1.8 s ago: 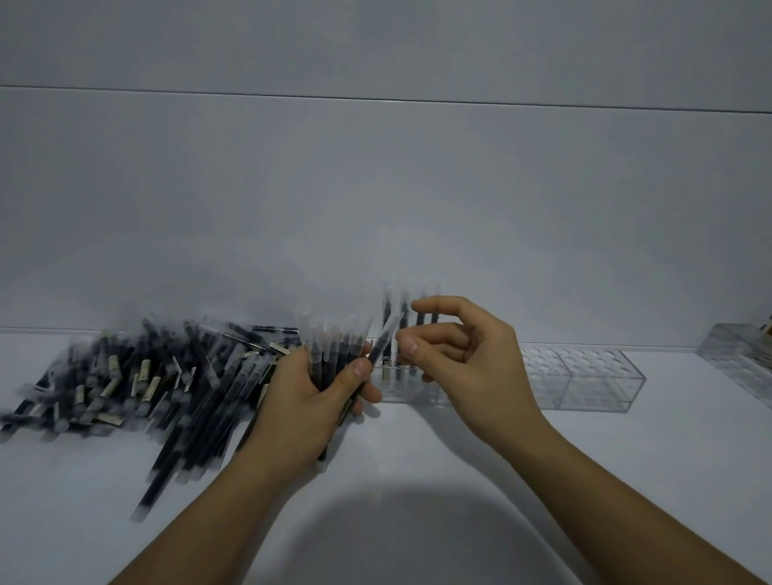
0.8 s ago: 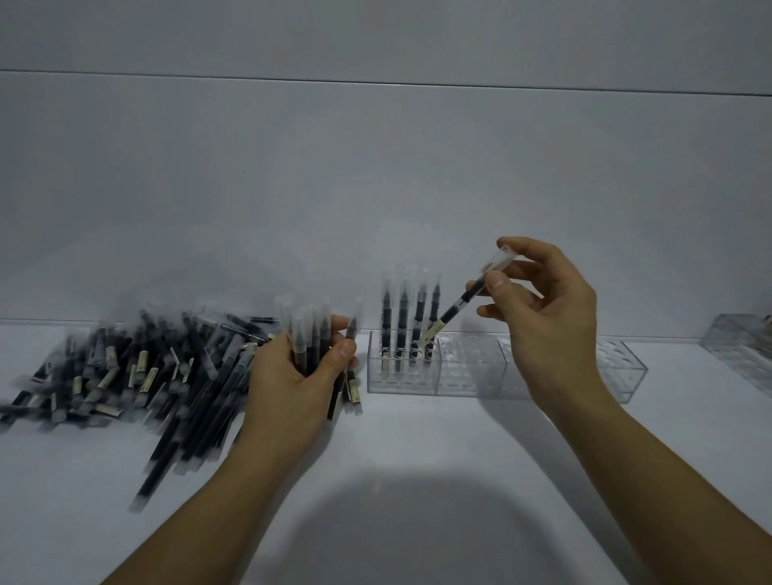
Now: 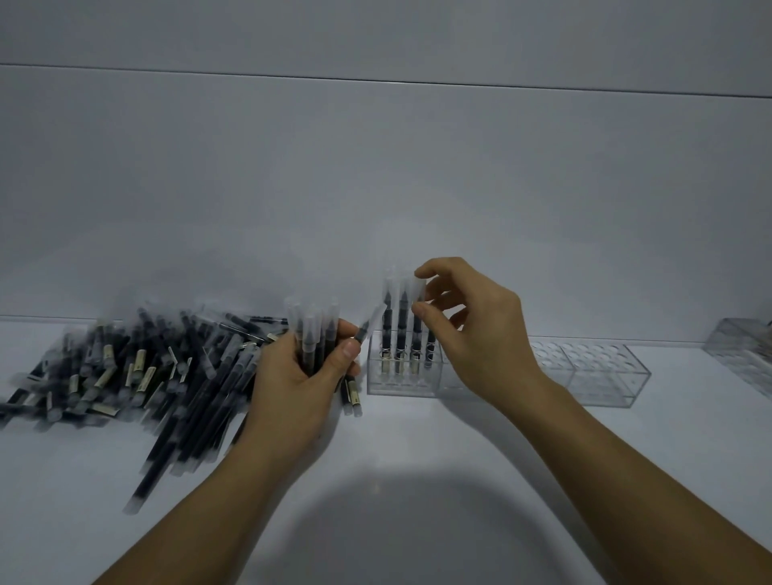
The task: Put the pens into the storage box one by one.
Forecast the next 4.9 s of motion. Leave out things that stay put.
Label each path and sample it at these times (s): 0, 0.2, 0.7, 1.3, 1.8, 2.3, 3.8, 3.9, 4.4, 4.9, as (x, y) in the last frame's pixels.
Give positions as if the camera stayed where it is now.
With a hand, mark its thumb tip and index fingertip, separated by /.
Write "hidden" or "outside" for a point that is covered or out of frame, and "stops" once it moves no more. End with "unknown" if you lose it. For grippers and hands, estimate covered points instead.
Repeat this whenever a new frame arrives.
bunch of black pens: (314, 347) (315, 347) (325, 354) (333, 357) (324, 352) (322, 353) (297, 340) stops
black pen with clear cap: (356, 344) (361, 344) (389, 357) (479, 300) (439, 318) (436, 325) hidden hidden hidden hidden
black pen with clear cap: hidden hidden hidden (369, 347) (374, 343) (371, 344) (437, 299) (421, 304) (390, 329) (387, 338)
black pen with clear cap: hidden hidden hidden hidden hidden hidden (334, 337) (333, 335) (335, 332) (350, 339)
left hand: (348, 344)/(354, 338) (351, 346)/(357, 342) (365, 349)/(374, 342) (358, 361)/(370, 353) (359, 356)/(368, 345) (357, 357)/(363, 345) (331, 330)/(336, 342) (329, 327)/(334, 340) (330, 325)/(335, 337) (346, 330)/(351, 339)
right hand: (418, 302)/(419, 274) (428, 306)/(436, 277) (404, 335)/(418, 312) (506, 270)/(532, 251) (444, 292)/(448, 262) (454, 305)/(460, 272) (454, 282)/(481, 245) (439, 281)/(461, 242) (395, 303)/(396, 265) (404, 324)/(428, 285)

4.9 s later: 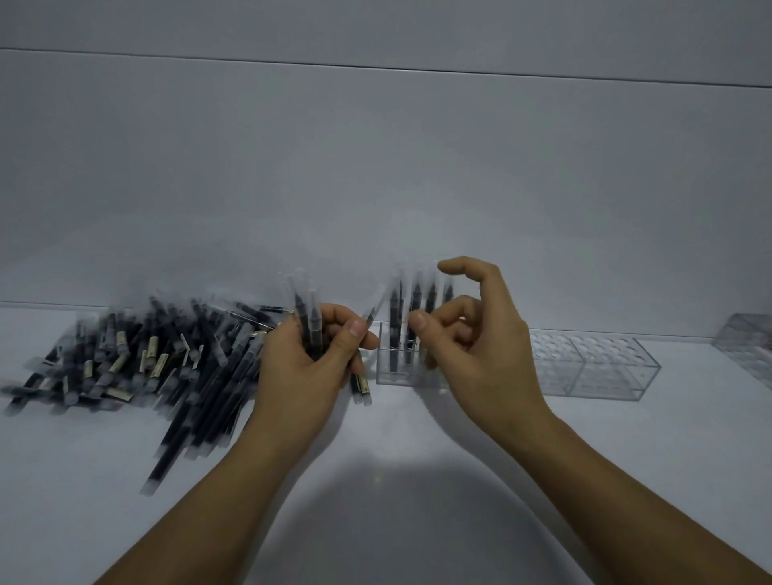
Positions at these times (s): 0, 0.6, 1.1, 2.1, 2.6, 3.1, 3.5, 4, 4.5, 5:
bunch of black pens: (311, 326) (337, 338) (333, 335) (327, 330) (332, 332) (345, 350) (340, 341) (336, 353) (327, 345) (331, 344)
black pen with clear cap: (362, 328) (385, 356) (461, 331) (423, 310) (414, 325) stops
black pen with clear cap: hidden hidden hidden (365, 300) (368, 309) (406, 326) (468, 302) (467, 301) (433, 320) (433, 329)
black pen with clear cap: hidden hidden hidden (330, 312) (337, 314) (362, 327) (351, 321) (374, 326) (373, 319) (380, 321)
black pen with clear cap: hidden hidden hidden (318, 342) (323, 342) (336, 353) (333, 350) (332, 354) (324, 345) (327, 344)
left hand: (359, 319)/(363, 328) (377, 330)/(390, 346) (353, 350)/(336, 348) (356, 321)/(347, 331) (361, 325)/(358, 330) (380, 342)/(389, 345) (362, 331)/(386, 325) (362, 334)/(364, 361) (360, 327)/(371, 328) (362, 324)/(373, 339)
right hand: (417, 313)/(440, 275) (409, 330)/(405, 323) (496, 280)/(512, 256) (439, 276)/(441, 255) (428, 298)/(426, 268) (423, 316)/(424, 312) (499, 272)/(486, 264) (488, 279)/(484, 264) (431, 291)/(438, 261) (444, 300)/(453, 284)

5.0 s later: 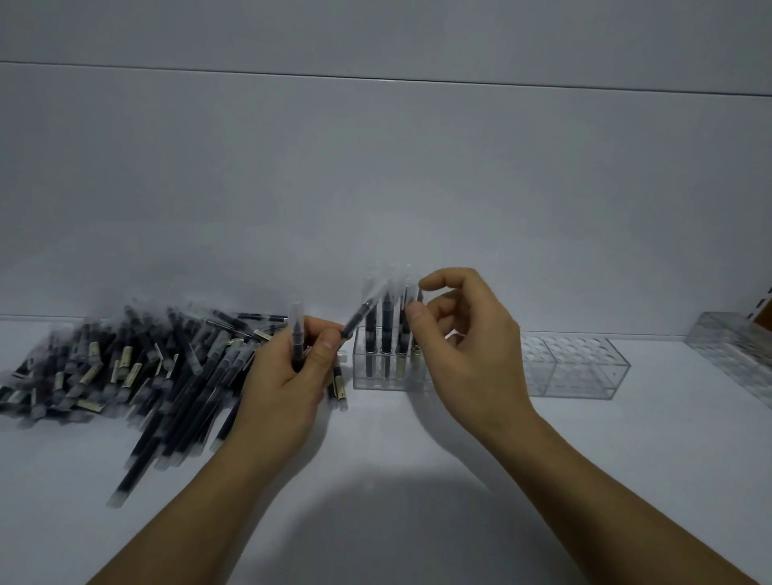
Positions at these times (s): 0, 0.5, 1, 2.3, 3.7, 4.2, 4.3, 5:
black pen with clear cap: (351, 326) (375, 343) (440, 307) (424, 322) hidden hidden hidden hidden
black pen with clear cap: (298, 350) (320, 358) (316, 359) (366, 361) (495, 279) (441, 303) (439, 306) (433, 315)
left hand: (333, 329)/(345, 344) (353, 343)/(357, 374) (347, 332)/(337, 360) (368, 374)/(369, 356) (390, 397)/(397, 340) (391, 390)/(394, 341) (391, 392)/(394, 339) (396, 401)/(395, 339)
right hand: (413, 304)/(422, 288) (394, 329)/(399, 311) (466, 273)/(475, 266) (423, 289)/(434, 277) (511, 259)/(515, 249) (438, 288)/(438, 266) (436, 291)/(435, 270) (443, 309)/(449, 280)

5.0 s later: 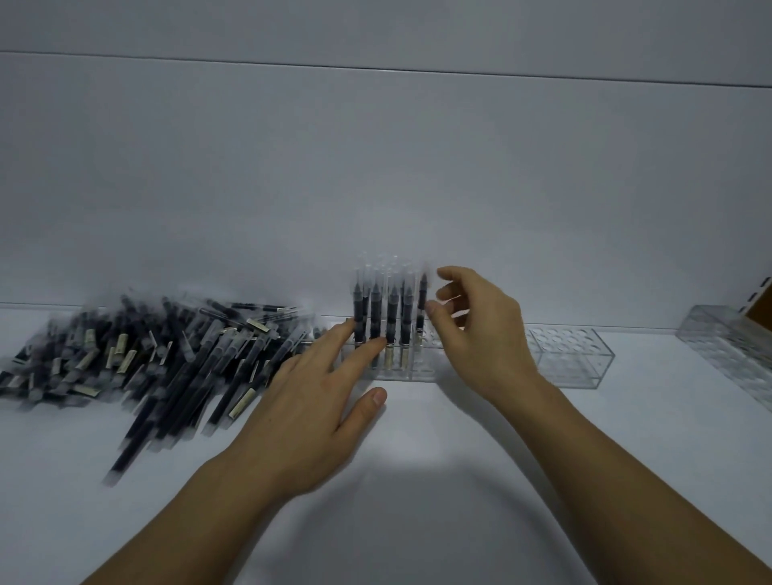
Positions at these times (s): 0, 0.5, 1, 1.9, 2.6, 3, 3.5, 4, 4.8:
handful of black pens: hidden hidden (197, 367) (240, 352) (173, 339) (159, 325) (216, 309) (354, 302) (383, 317)
black pen with clear cap: hidden hidden hidden hidden (232, 337) (214, 321) (283, 291) (483, 292) (535, 255)
black pen with clear cap: hidden hidden hidden hidden hidden hidden hidden (429, 243) (474, 286)
left hand: (381, 388)/(382, 328) (253, 389)/(251, 342) (254, 377)/(196, 348) (251, 363)/(236, 354) (190, 343)/(172, 346) (185, 320)/(157, 332) (244, 306)/(222, 332) (382, 307)/(391, 315) (404, 315)/(411, 347)
right hand: (431, 299)/(438, 271) (340, 365)/(329, 351) (289, 389)/(284, 388) (305, 386)/(296, 384) (307, 385)/(300, 390) (294, 368)/(292, 376) (309, 318)/(285, 314) (463, 260)/(434, 276) (480, 263)/(514, 200)

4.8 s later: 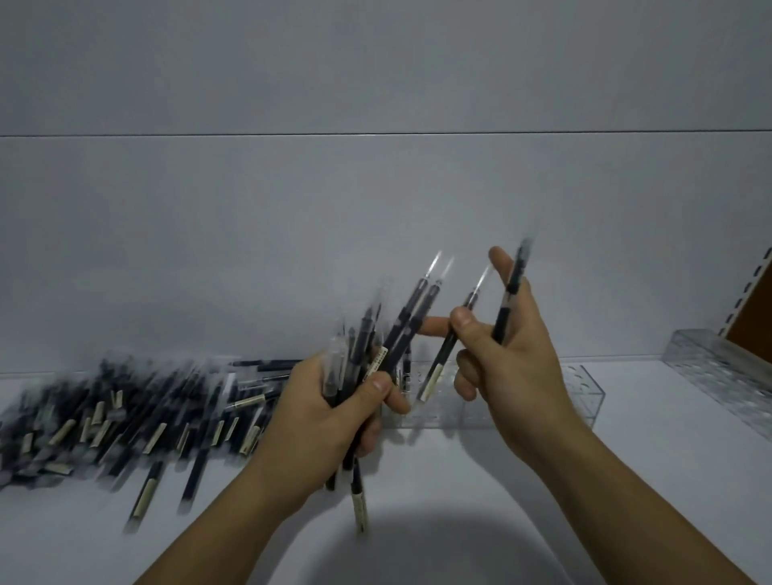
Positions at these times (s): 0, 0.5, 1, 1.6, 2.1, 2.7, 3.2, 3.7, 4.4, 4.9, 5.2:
handful of black pens: (364, 374) (370, 400) (324, 359) (341, 381) (342, 385) (331, 388) (337, 393) (335, 394) (331, 392) stops
black pen with clear cap: (509, 302) (489, 314) (502, 303) (482, 316) (451, 341) (434, 321) (420, 343) (421, 345) stops
black pen with clear cap: (454, 335) (414, 357) hidden hidden hidden hidden hidden hidden hidden hidden hidden
black pen with clear cap: hidden hidden hidden hidden hidden hidden hidden (374, 398) (456, 341) (436, 334) (409, 336)
left hand: (385, 371)/(395, 403) (409, 406)/(408, 414) (358, 371)/(350, 392) (371, 399)/(367, 387) (386, 407)/(378, 390) (360, 390)/(361, 395) (363, 396)/(363, 392) (380, 389)/(377, 385) (362, 379)/(366, 368) (367, 382)/(364, 375) (366, 381)/(363, 375)
right hand: (457, 313)/(484, 250) (415, 342)/(442, 288) (480, 297)/(455, 299) (477, 316)/(451, 313) (442, 343)/(437, 324) (435, 323)/(453, 258) (418, 349)/(422, 295) (416, 335)/(411, 330) (473, 300)/(463, 293) (452, 304)/(457, 289) (406, 314)/(415, 282)

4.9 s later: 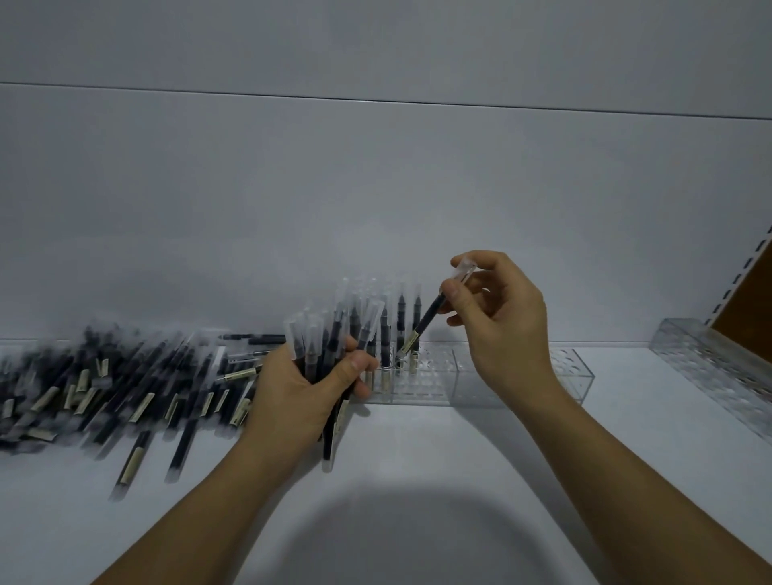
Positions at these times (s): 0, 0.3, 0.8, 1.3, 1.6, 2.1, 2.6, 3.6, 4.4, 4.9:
black pen with clear cap: (432, 311) (405, 312) (403, 326) (404, 329) (404, 335) stops
black pen with clear cap: (358, 356) (359, 354) (359, 355) (362, 357) (362, 357) (375, 363) (457, 307) (421, 333) hidden hidden
black pen with clear cap: hidden hidden hidden hidden hidden hidden hidden (357, 373) (370, 374) (440, 326)
left hand: (361, 356)/(358, 349) (360, 355)/(357, 349) (360, 356)/(357, 349) (363, 359)/(359, 354) (361, 358)/(360, 352) (370, 361)/(369, 356) (365, 357)/(359, 338) (361, 355)/(356, 348) (371, 357)/(367, 356) (368, 357)/(352, 333)
right hand: (449, 282)/(455, 266) (402, 289)/(413, 257) (399, 298)/(409, 274) (404, 300)/(411, 277) (407, 312)/(412, 283) (393, 330)/(406, 298) (492, 270)/(505, 252) (428, 307)/(433, 285) (398, 331)/(405, 301) (480, 276)/(483, 267)

